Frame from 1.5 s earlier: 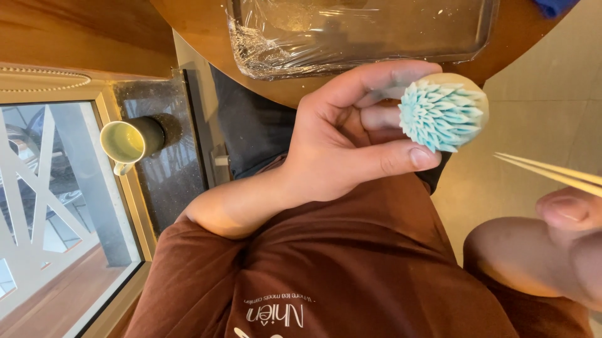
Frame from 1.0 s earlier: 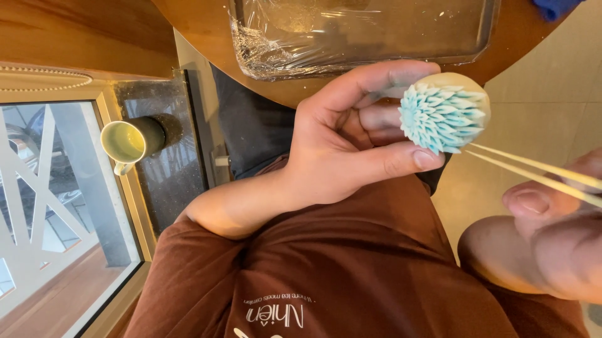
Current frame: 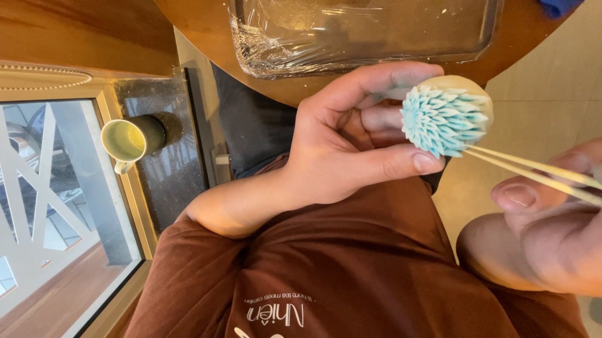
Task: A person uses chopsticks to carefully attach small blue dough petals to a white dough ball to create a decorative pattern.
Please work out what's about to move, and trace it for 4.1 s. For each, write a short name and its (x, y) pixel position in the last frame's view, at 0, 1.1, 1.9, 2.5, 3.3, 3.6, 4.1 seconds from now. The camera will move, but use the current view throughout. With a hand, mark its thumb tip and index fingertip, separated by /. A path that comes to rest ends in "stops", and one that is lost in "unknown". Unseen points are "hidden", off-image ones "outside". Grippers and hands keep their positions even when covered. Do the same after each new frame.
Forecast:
white dough ball with blue petals: (447, 115) (451, 138) (453, 144) (453, 144) (446, 123) (432, 85) (419, 49)
pair of wooden chopsticks: (547, 176) (553, 193) (555, 200) (558, 201) (559, 184) (578, 122) outside
left hand: (422, 161)/(412, 87) (418, 178)/(430, 92) (419, 184)/(439, 92) (419, 186)/(433, 101) (421, 167)/(413, 94) (412, 128)/(406, 58) (407, 85)/(398, 21)
right hand: (582, 191)/(559, 192) outside/(573, 209) outside/(581, 216) outside/(585, 216) outside/(582, 209) outside/(578, 174) outside

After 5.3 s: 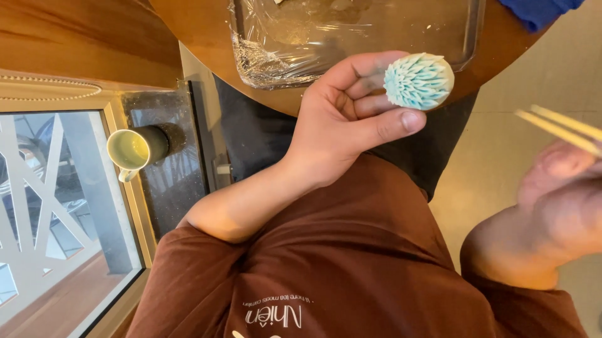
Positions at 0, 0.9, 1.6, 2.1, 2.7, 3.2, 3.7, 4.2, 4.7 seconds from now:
white dough ball with blue petals: (419, 82) (399, 58) (394, 52) (404, 75) (416, 98) (416, 100) (418, 105) (422, 112) (424, 115)
pair of wooden chopsticks: (574, 131) (549, 125) (543, 123) (532, 157) (508, 164) (504, 165) (508, 166) (511, 171) (513, 173)
left hand: (406, 121)/(401, 67) (386, 91)/(380, 38) (385, 86)/(373, 32) (393, 115)/(384, 56) (402, 139)/(394, 75) (402, 140)/(394, 77) (401, 144)/(399, 80) (401, 151)/(404, 88) (401, 153)/(405, 92)
right hand: outside/(557, 161) (597, 134)/(559, 128) (592, 129)/(554, 122) (600, 170)/(559, 148) (570, 190)/(542, 157) (560, 183)/(539, 151) (526, 163)/(550, 155) (512, 164)/(551, 161) (544, 181)/(550, 165)

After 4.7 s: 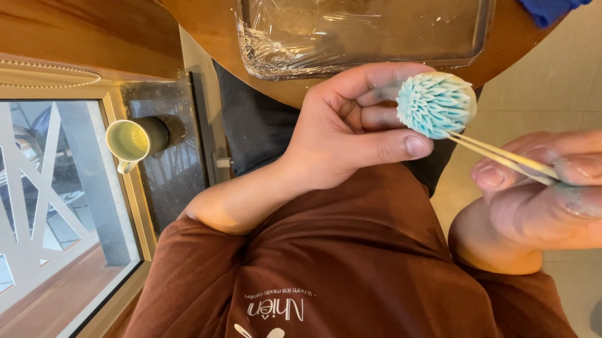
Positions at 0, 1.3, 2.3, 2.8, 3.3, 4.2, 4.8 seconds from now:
white dough ball with blue petals: (436, 105) (434, 95) (434, 97) (434, 99) (436, 102) (441, 115) (443, 127)
pair of wooden chopsticks: (525, 166) (518, 171) (517, 168) (518, 169) (518, 173) (527, 186) (532, 197)
left hand: (412, 143)/(418, 81) (417, 137)/(413, 73) (416, 140)/(414, 73) (415, 140)/(413, 74) (415, 143)/(413, 77) (414, 153)/(424, 89) (412, 164)/(426, 98)
right hand: (557, 173)/(564, 158) (573, 196)/(542, 179) (572, 185)/(542, 166) (557, 178)/(547, 165) (523, 169)/(560, 166) (498, 175)/(571, 178) (498, 187)/(576, 186)

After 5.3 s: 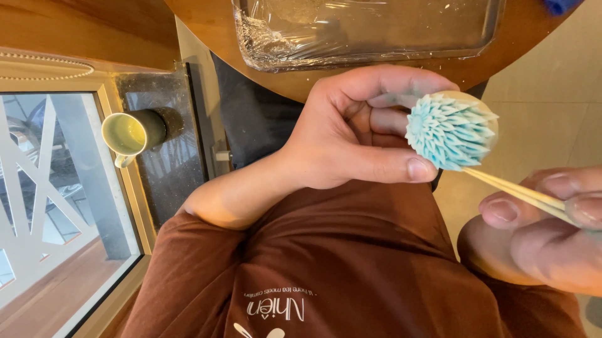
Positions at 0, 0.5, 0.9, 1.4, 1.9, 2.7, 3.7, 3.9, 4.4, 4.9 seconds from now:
white dough ball with blue petals: (451, 130) (451, 137) (448, 138) (450, 121) (432, 79) outside (438, 138) (435, 159) (438, 168) (433, 169)
pair of wooden chopsticks: (544, 203) (544, 209) (543, 211) (557, 208) outside outside (554, 193) (548, 210) (532, 221) (525, 219)
left hand: (416, 168)/(434, 96) (414, 172)/(434, 100) (409, 172)/(431, 101) (416, 158)/(436, 84) (405, 114)/(416, 40) (443, 21)/outside (405, 159)/(434, 93) (403, 174)/(432, 117) (406, 181)/(435, 130) (400, 180)/(437, 125)
right hand: (512, 198)/(590, 189) (500, 216)/(578, 204) (500, 214)/(574, 208) (541, 216)/(580, 209) outside outside (576, 211)/(586, 184) outside/(582, 198) (596, 251)/(571, 213) outside/(567, 211)

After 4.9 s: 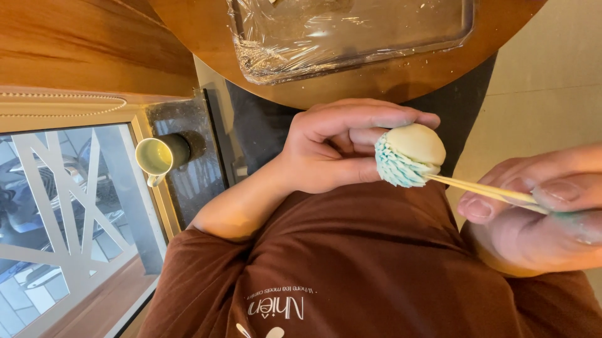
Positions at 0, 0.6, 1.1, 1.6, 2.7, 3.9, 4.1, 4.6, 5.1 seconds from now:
white dough ball with blue petals: (410, 155) (408, 160) (407, 165) (405, 167) (403, 163) (401, 176) (401, 180) (402, 184) (401, 186)
pair of wooden chopsticks: (515, 198) (513, 199) (513, 203) (517, 209) (509, 200) (508, 212) (508, 215) stops
left hand: (383, 170)/(407, 113) (381, 174)/(406, 116) (379, 176)/(404, 121) (376, 179)/(402, 125) (377, 176)/(399, 121) (369, 185)/(399, 132) (371, 188)/(400, 136) (372, 191)/(403, 142) (373, 190)/(403, 144)
right hand: (597, 226)/(555, 186) (587, 226)/(549, 190) (588, 228)/(550, 195) outside/(567, 207) (481, 185)/(536, 185) (469, 186)/(530, 187) (470, 189)/(526, 190) (473, 197)/(524, 197) (475, 201)/(519, 199)

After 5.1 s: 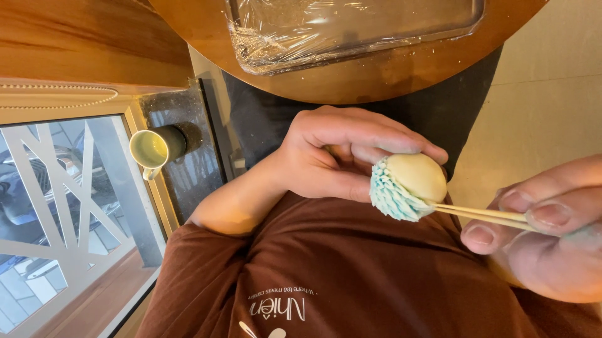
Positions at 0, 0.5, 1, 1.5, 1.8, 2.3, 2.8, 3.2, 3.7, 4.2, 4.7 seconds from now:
white dough ball with blue petals: (408, 187) (408, 191) (410, 187) (410, 183) (409, 179) (410, 178) (411, 176) (411, 161) (408, 129) (412, 123) (411, 125)
pair of wooden chopsticks: (517, 221) (517, 224) (517, 222) (524, 220) (527, 219) (527, 215) (531, 216) (568, 175) outside outside outside
left hand: (378, 191)/(411, 142) (378, 196)/(416, 149) (379, 193)/(413, 145) (378, 188)/(412, 139) (376, 188)/(410, 136) (376, 187)/(410, 135) (377, 185)/(409, 134) (380, 180)/(409, 120) (385, 159)/(400, 93) (387, 153)/(400, 89) (383, 153)/(398, 80)
right hand: (484, 200)/(532, 199) (490, 203)/(530, 199) (497, 209)/(530, 204) (504, 211)/(529, 205) (509, 213)/(530, 206) (514, 214)/(526, 206) (522, 214)/(525, 206) (578, 191)/(567, 187) outside outside outside

